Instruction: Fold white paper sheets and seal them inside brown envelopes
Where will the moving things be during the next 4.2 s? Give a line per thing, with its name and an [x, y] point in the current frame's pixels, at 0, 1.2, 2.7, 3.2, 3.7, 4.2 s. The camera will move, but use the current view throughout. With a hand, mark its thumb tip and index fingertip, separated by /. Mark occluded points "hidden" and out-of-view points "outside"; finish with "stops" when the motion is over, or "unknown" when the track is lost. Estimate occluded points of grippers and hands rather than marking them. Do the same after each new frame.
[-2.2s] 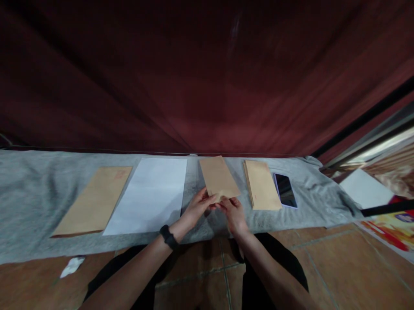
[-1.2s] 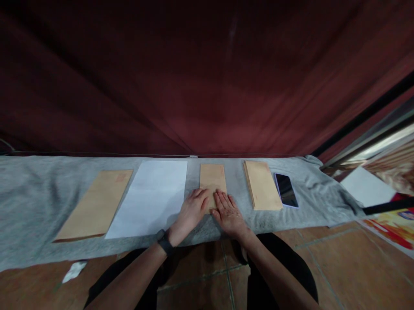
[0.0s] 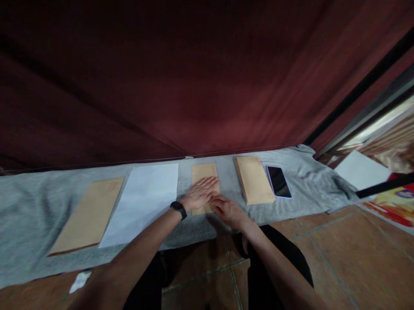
left hand: [212, 193]/[219, 183] [202, 229]/[206, 208] [215, 208]/[213, 194] [208, 195]/[203, 183] [201, 200]/[197, 186] [204, 202]/[201, 188]
right hand: [214, 207]/[209, 209] [200, 230]/[201, 208] [207, 227]/[208, 211] [210, 223]/[211, 208] [211, 214]/[213, 199] [208, 212]/[212, 197]

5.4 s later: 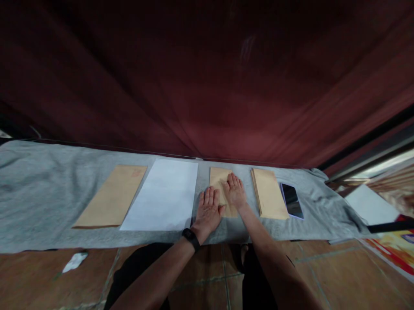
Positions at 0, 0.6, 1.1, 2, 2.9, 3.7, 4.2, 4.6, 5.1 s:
brown envelope: [224, 190] [223, 191] [224, 190] [223, 191] [223, 190] [272, 185] [271, 190] stops
left hand: [223, 206]/[218, 192] [223, 206]/[217, 192] [222, 208]/[217, 193] [213, 211]/[211, 196] [212, 211]/[211, 196] [218, 206]/[216, 193] [218, 208]/[217, 195] [218, 208]/[217, 195] [199, 193]/[200, 181]
right hand: [226, 184]/[228, 176] [216, 181]/[213, 173] [218, 195]/[215, 184] [234, 212]/[237, 201] [232, 208]/[236, 210] [289, 202]/[287, 200] [285, 207]/[288, 211] [284, 208]/[289, 213] [251, 205]/[249, 205]

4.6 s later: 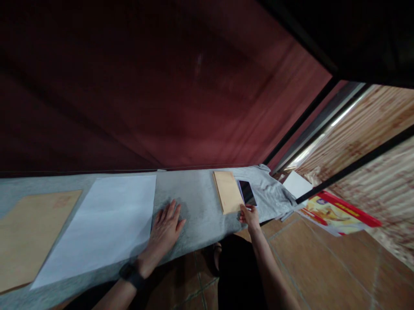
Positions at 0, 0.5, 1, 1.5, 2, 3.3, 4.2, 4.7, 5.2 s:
white paper sheet: [107, 221] [107, 221] [107, 224] [148, 212] [175, 205] stops
left hand: [181, 219]/[180, 206] [157, 209]/[157, 195] [92, 203]/[85, 193] [110, 198]/[108, 190] [174, 215]/[172, 202] [169, 217]/[163, 203] [177, 199]/[177, 188] [160, 198]/[155, 187] [182, 184]/[182, 176]
right hand: [240, 203]/[245, 206] [211, 207]/[212, 207] [142, 218]/[142, 223] [174, 208]/[176, 213] [197, 205]/[200, 210] [186, 212]/[191, 198] [176, 196]/[176, 187] [190, 192]/[195, 183] [184, 186]/[184, 179]

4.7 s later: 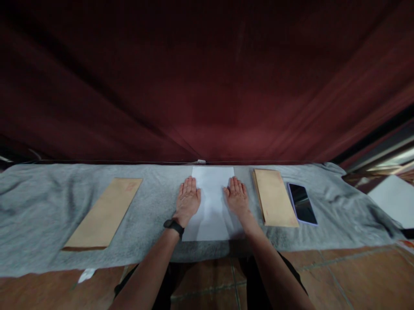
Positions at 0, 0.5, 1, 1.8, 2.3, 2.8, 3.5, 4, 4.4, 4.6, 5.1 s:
left hand: [197, 192]/[193, 180] [218, 180]/[218, 170] [198, 180]/[193, 171] [208, 198]/[207, 185] [203, 197]/[199, 185] [213, 221]/[215, 205] [210, 242]/[216, 223] [201, 233]/[211, 226] [199, 230]/[203, 232] [192, 231]/[198, 224] [197, 202]/[192, 208]
right hand: [226, 189]/[231, 180] [220, 183]/[220, 175] [227, 183]/[232, 175] [208, 182]/[210, 174] [230, 182]/[235, 173] [219, 223]/[219, 207] [232, 219]/[229, 205] [237, 218]/[228, 210] [238, 231]/[233, 229] [240, 226]/[247, 236] [241, 210]/[243, 218]

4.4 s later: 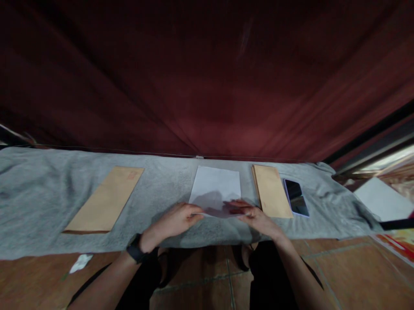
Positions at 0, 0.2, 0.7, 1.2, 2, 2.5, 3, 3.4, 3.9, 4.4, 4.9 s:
white paper sheet: [216, 195] [218, 195] [218, 190] [219, 189] [235, 175] [214, 193] [209, 195] [211, 199] stops
left hand: [202, 216]/[205, 219] [196, 216]/[200, 212] [200, 191]/[195, 197] [198, 187]/[196, 193] [209, 190]/[210, 188] [198, 188]/[197, 189] [191, 193]/[190, 189] [212, 199]/[210, 186] [206, 210]/[198, 191] [195, 244]/[207, 216] [197, 231]/[205, 227]
right hand: [238, 219]/[233, 217] [240, 215]/[246, 224] [241, 200]/[242, 209] [240, 198]/[239, 204] [265, 177]/[260, 182] [238, 193]/[240, 185] [211, 214]/[209, 199] [208, 218]/[205, 202] [218, 217]/[219, 200] [234, 238]/[226, 210] [229, 227]/[222, 212]

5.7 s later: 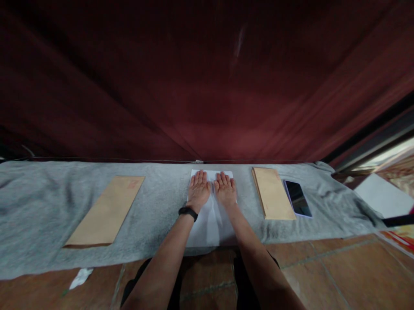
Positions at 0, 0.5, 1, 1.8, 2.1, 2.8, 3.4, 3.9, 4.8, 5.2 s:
white paper sheet: [212, 206] [211, 205] [211, 204] [213, 200] [214, 205] [211, 199] [210, 195] stops
left hand: [207, 184]/[206, 173] [190, 188]/[187, 178] [208, 250]/[221, 225] [202, 221]/[196, 227] [201, 229]/[202, 226] [193, 211]/[190, 215] [188, 204]/[188, 204] [188, 200]/[188, 201] [188, 193]/[187, 197] [188, 192]/[187, 196]
right hand: [216, 183]/[217, 174] [231, 188]/[234, 178] [229, 212]/[225, 199] [241, 227]/[231, 218] [239, 221]/[243, 226] [231, 200]/[234, 204] [229, 194]/[232, 197] [228, 190]/[231, 192] [227, 185]/[232, 187] [228, 184]/[234, 183]

